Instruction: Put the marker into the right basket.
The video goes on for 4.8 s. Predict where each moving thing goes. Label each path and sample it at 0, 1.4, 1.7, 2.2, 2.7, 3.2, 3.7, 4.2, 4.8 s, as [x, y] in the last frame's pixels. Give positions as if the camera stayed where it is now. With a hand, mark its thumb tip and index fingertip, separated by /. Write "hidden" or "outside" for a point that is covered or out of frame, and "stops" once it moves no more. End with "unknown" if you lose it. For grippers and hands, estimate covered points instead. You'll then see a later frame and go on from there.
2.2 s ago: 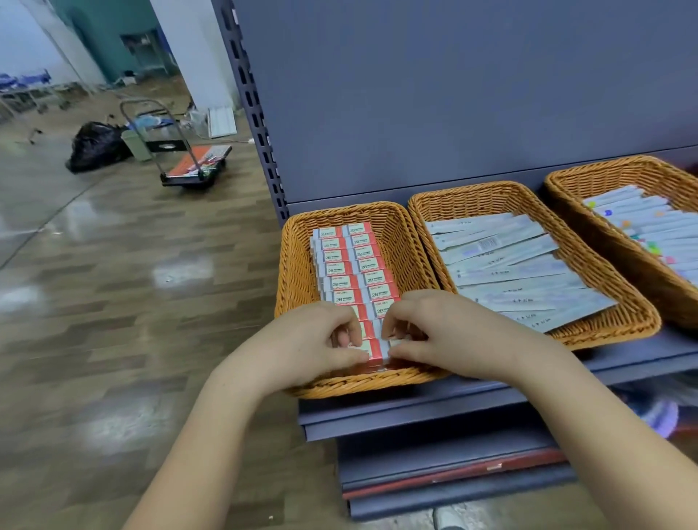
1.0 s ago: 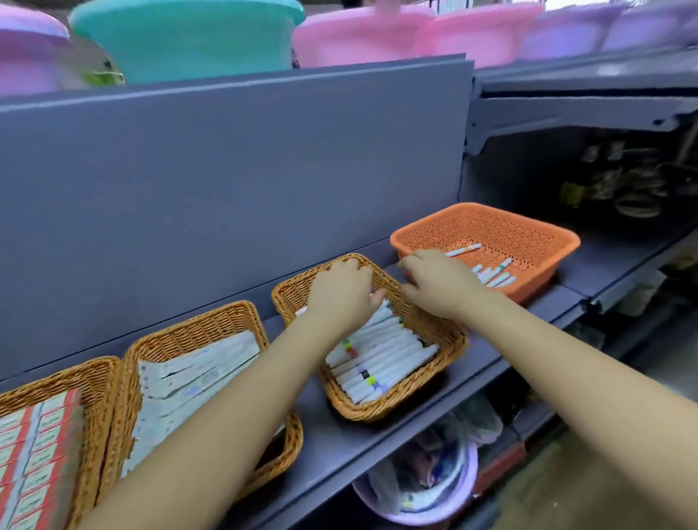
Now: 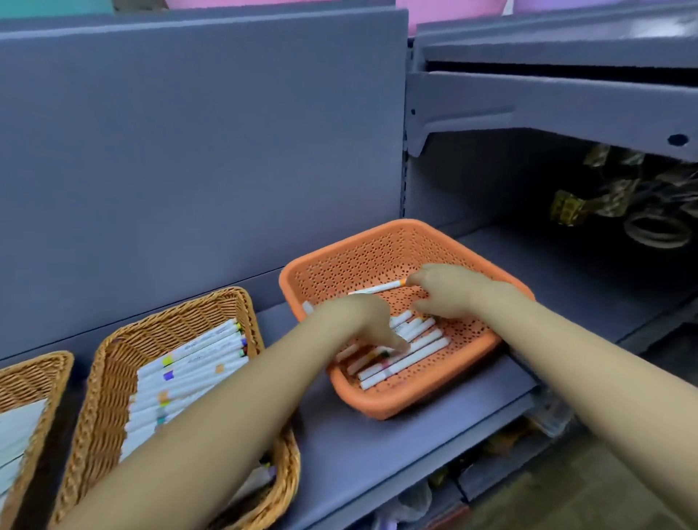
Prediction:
bunch of white markers: [393, 337] [400, 285] [389, 252] [332, 208] [164, 282] outside outside [66, 392] [75, 387]
left hand: [409, 346]/[374, 335] [392, 296]/[388, 293] [384, 264]/[370, 266] [339, 224]/[331, 239] [198, 283]/[194, 306] [85, 370]/[71, 395] [64, 382]/[46, 420] [131, 378]/[129, 395] [133, 374]/[122, 397]
right hand: [410, 300]/[401, 277] [416, 267]/[417, 254] [417, 244]/[420, 239] [402, 217]/[393, 186] [262, 256]/[254, 224] [109, 356]/[93, 360] [148, 394]/[154, 382] [119, 375]/[125, 367] [180, 396]/[182, 381]

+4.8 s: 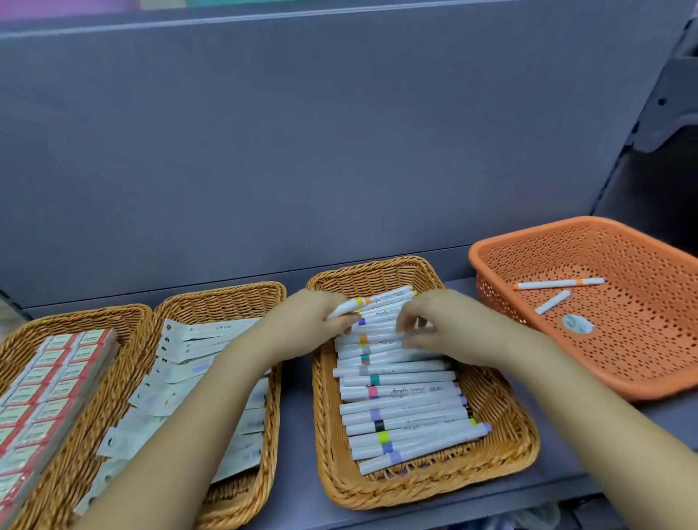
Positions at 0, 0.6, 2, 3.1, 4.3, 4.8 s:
bunch of white markers: [348, 307] [367, 317] [388, 357] hidden hidden hidden
left hand: [360, 310]/[348, 327] [379, 323]/[361, 337] [388, 369]/[358, 364] [529, 279]/[509, 268] unknown
right hand: [398, 339]/[393, 327] [366, 307]/[363, 300] [411, 348]/[409, 339] [560, 288]/[553, 280] unknown

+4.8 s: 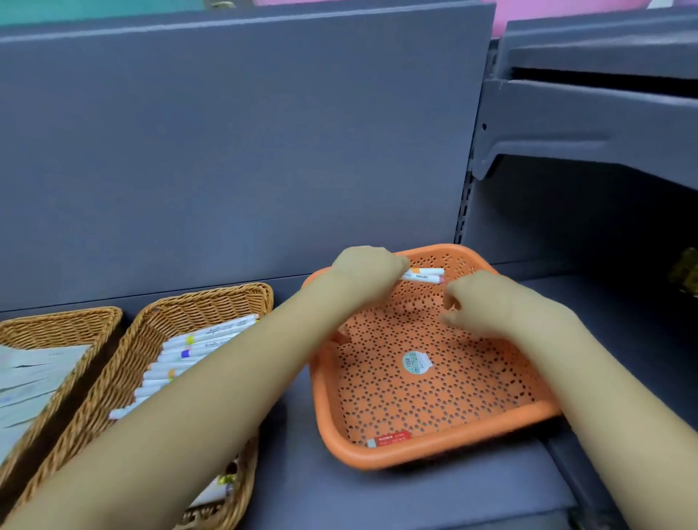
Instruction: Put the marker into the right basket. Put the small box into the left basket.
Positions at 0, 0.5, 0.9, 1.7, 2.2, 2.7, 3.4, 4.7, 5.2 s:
white marker with orange band: hidden [241, 303] [154, 349] [167, 351] [155, 345] [174, 299] [181, 393] hidden hidden
white marker with pink band: hidden [266, 301] [204, 350] [221, 439] stops
small red and white eraser box: [388, 439] [388, 439] [388, 439] [388, 439] [388, 439] [388, 439] [388, 439] [388, 439] [394, 389]
right hand: [436, 309]/[439, 304] [306, 302]/[318, 296] [159, 361]/[171, 335] [191, 426]/[192, 416] [146, 349]/[139, 342] [170, 284]/[165, 276] [183, 376]/[177, 376] [433, 364]/[447, 355] unknown

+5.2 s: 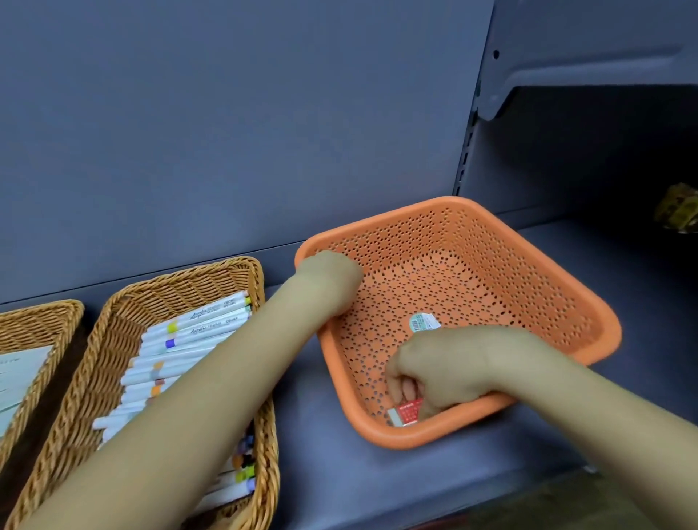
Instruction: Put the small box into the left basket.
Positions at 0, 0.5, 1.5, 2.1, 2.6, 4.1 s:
small red and white eraser box: hidden [361, 272] [70, 425] [39, 455] outside outside
small red and white eraser box: [416, 355] [419, 301] [165, 388] [140, 413] outside outside

